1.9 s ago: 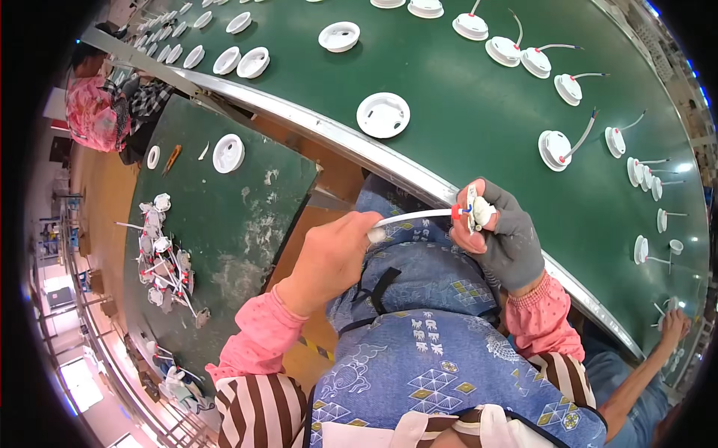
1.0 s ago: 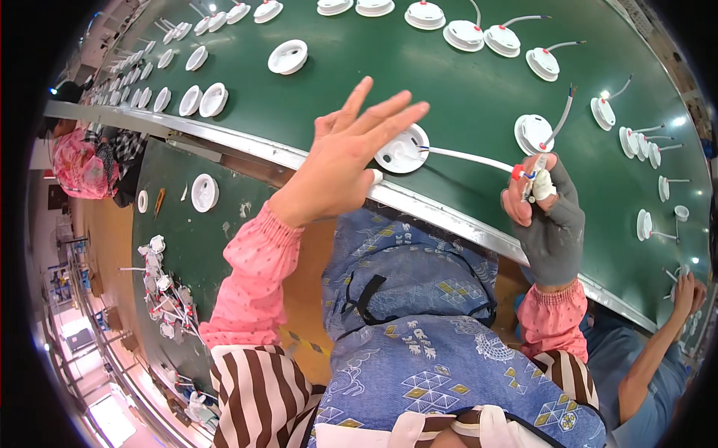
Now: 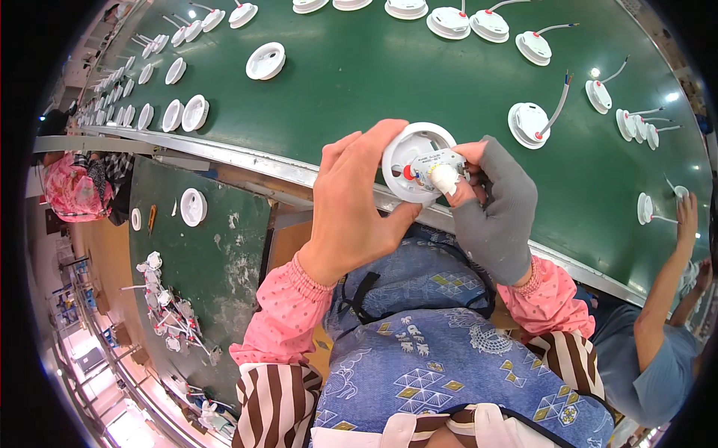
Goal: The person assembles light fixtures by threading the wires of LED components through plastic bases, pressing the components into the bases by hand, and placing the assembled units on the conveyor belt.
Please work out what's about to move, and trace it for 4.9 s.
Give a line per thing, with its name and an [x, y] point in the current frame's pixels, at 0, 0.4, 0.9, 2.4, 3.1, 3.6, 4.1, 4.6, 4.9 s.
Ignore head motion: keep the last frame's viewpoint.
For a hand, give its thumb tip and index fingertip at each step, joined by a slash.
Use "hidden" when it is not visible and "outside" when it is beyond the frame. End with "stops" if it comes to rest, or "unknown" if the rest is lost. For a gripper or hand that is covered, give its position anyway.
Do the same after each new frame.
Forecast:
LED board with white wire: [432, 169] [425, 190] [430, 199] [413, 228] [381, 226] [385, 220] [387, 232] [386, 211] [383, 229]
round white plastic base: [420, 162] [427, 180] [427, 202] [398, 233] [377, 229] [384, 229] [386, 241] [386, 223] [382, 241]
left hand: [401, 200]/[399, 130] [417, 217]/[412, 136] [372, 208]/[382, 128] [372, 252]/[378, 215] [369, 242]/[355, 202] [369, 227]/[363, 202] [373, 235]/[375, 212] [367, 229]/[354, 185] [359, 233]/[364, 184]
right hand: [451, 179]/[452, 160] [448, 201]/[443, 177] [450, 221]/[444, 175] [410, 254]/[386, 182] [409, 222]/[413, 212] [409, 210]/[405, 184] [402, 226]/[391, 208] [407, 214]/[404, 190] [405, 217]/[395, 193]

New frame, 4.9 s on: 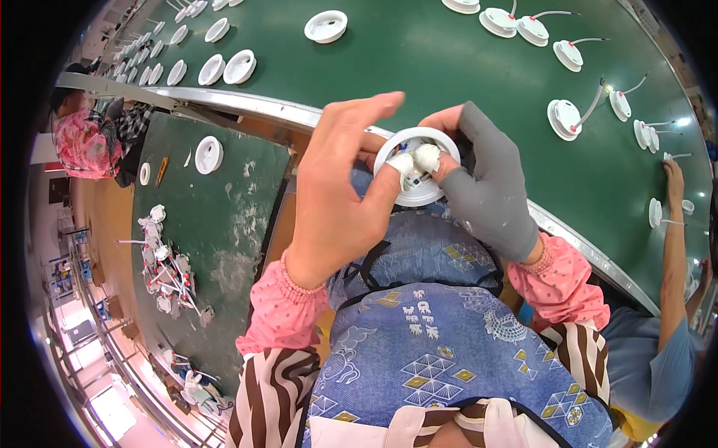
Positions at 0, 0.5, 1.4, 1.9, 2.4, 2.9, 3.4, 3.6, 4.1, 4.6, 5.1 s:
LED board with white wire: [415, 165] [409, 158] [411, 161] [399, 144] [404, 151] [399, 151] [393, 152] [405, 151] [414, 158] [381, 137] [398, 142]
round white plastic base: [417, 167] [410, 164] [413, 165] [400, 149] [401, 151] [400, 154] [394, 153] [407, 154] [418, 160] [380, 140] [404, 144]
left hand: [390, 166]/[404, 112] [389, 160]/[391, 130] [391, 168]/[398, 129] [375, 151]/[376, 111] [391, 147]/[388, 124] [395, 155]/[390, 132] [378, 187]/[361, 133] [387, 170]/[382, 127] [394, 156]/[394, 139] [365, 142]/[363, 127] [396, 150]/[383, 127]
right hand: [436, 158]/[428, 134] [423, 157]/[418, 135] [430, 155]/[416, 138] [416, 142]/[403, 127] [418, 142]/[414, 127] [407, 151]/[402, 131] [413, 150]/[402, 128] [428, 145]/[419, 127] [430, 144]/[412, 131] [432, 160]/[403, 108] [427, 157]/[407, 119]

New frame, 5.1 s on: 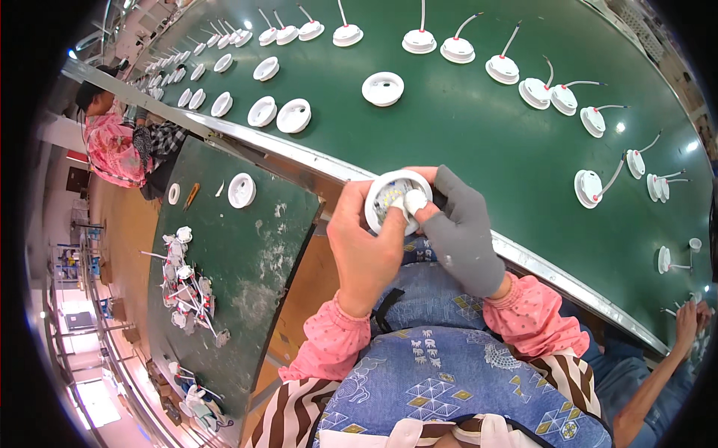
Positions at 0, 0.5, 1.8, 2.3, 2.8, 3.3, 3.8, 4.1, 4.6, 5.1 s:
LED board with white wire: [395, 199] [550, 141] [542, 154] stops
round white plastic base: [398, 202] [550, 153] [535, 172] stops
LED board with white wire: hidden hidden [247, 227] [340, 230] [404, 223] [452, 198] [531, 151] [522, 144] [450, 155] [423, 165]
round white plastic base: [383, 88] [383, 88] [383, 88] [383, 88] [383, 88] [383, 88] [388, 99] [402, 142] [399, 148] [421, 156]
left hand: [393, 206]/[383, 187] [327, 215]/[303, 175] [246, 245]/[235, 233] [325, 253]/[342, 260] [372, 252]/[381, 252] [378, 256]/[391, 233] [369, 113]/[395, 78] [396, 179]/[382, 119] [406, 179]/[389, 127] [425, 189]/[412, 123]
right hand: [417, 212]/[402, 180] [552, 163]/[551, 143] [271, 236]/[257, 206] [354, 221]/[343, 221] [418, 220]/[400, 217] [472, 202]/[451, 193] [539, 171]/[532, 159] [527, 162]/[516, 150] [465, 158]/[454, 153] [441, 173]/[443, 159]

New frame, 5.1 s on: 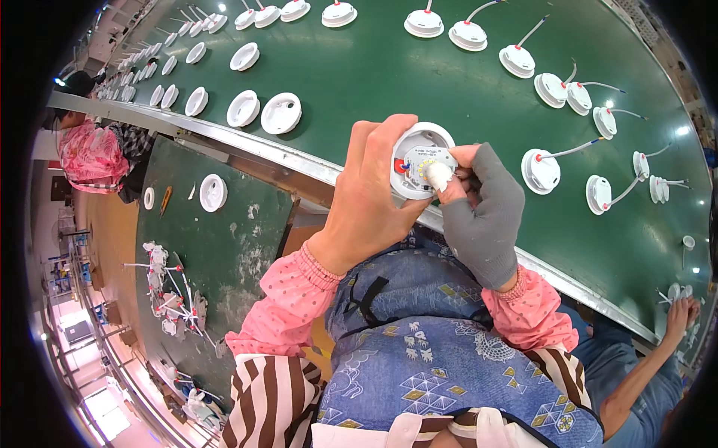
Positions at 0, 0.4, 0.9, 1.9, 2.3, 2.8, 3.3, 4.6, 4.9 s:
LED board with white wire: [422, 166] [419, 175] [420, 194] [433, 216] [450, 237] [442, 245] [422, 235] [391, 219] [391, 227]
round white plastic base: [423, 160] [425, 169] [422, 184] [433, 215] [435, 231] [427, 243] [408, 228] [392, 219] [392, 226]
left hand: [422, 189]/[411, 118] [425, 191]/[410, 129] [422, 212]/[429, 142] [396, 206]/[403, 158] [389, 228]/[412, 202] [392, 243]/[409, 248] [376, 231]/[388, 216] [375, 222]/[367, 198] [374, 219]/[374, 198]
right hand: [442, 175]/[445, 159] [443, 189]/[444, 172] [426, 210]/[436, 196] [459, 240]/[464, 197] [437, 257]/[434, 199] [438, 279]/[422, 212] [419, 256]/[402, 187] [417, 211]/[418, 190] [412, 218]/[403, 198]

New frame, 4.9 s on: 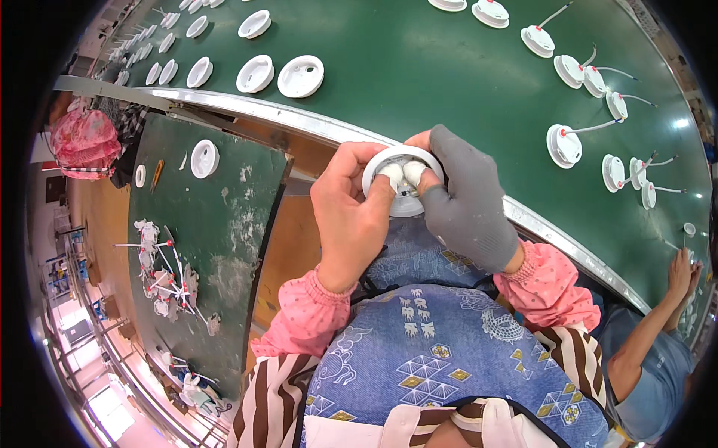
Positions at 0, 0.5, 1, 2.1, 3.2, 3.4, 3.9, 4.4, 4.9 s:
LED board with white wire: [402, 179] [393, 160] [397, 165] [488, 134] [541, 105] stops
round white plastic base: [403, 180] [395, 163] [399, 169] [489, 136] [537, 121] stops
LED board with white wire: hidden hidden hidden hidden [231, 196] [309, 199] [392, 193] [448, 169] [421, 131]
left hand: [383, 173]/[383, 150] [374, 169]/[372, 129] [379, 167]/[376, 144] [408, 182]/[384, 131] [208, 233]/[232, 231] [291, 222]/[318, 235] [350, 208]/[362, 187] [353, 228]/[360, 211] [210, 190]/[213, 149]
right hand: [424, 172]/[414, 150] [414, 156]/[414, 143] [417, 166]/[412, 151] [512, 135]/[508, 121] [282, 187]/[267, 145] [325, 179]/[304, 172] [409, 190]/[390, 188] [455, 154]/[446, 153] [432, 129]/[422, 131]

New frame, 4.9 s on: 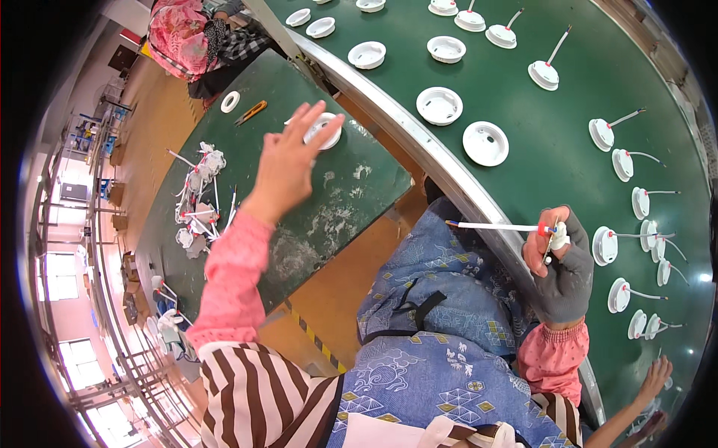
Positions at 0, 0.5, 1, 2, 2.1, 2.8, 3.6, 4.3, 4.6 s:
LED board with white wire: [547, 232] [532, 230] [481, 269] [474, 243] [476, 243] [487, 257] [510, 278] [503, 273] [501, 263]
round white plastic base: [323, 131] [334, 163] [394, 202] [474, 244] [474, 244] [488, 256] [500, 275] [498, 272] [499, 255]
left hand: [310, 162]/[338, 127] [341, 196]/[318, 146] [399, 226]/[390, 169] [472, 259]/[495, 207] [475, 259]/[498, 209] [448, 257]/[487, 186] [459, 278]/[483, 269] [460, 272]/[478, 277] [473, 264]/[491, 228]
right hand: [558, 237]/[546, 231] [546, 232]/[530, 225] [495, 259]/[490, 253] [497, 254]/[495, 240] [497, 255]/[496, 238] [504, 265]/[505, 250] [499, 300]/[505, 249] [497, 298]/[497, 243] [494, 279]/[511, 214]

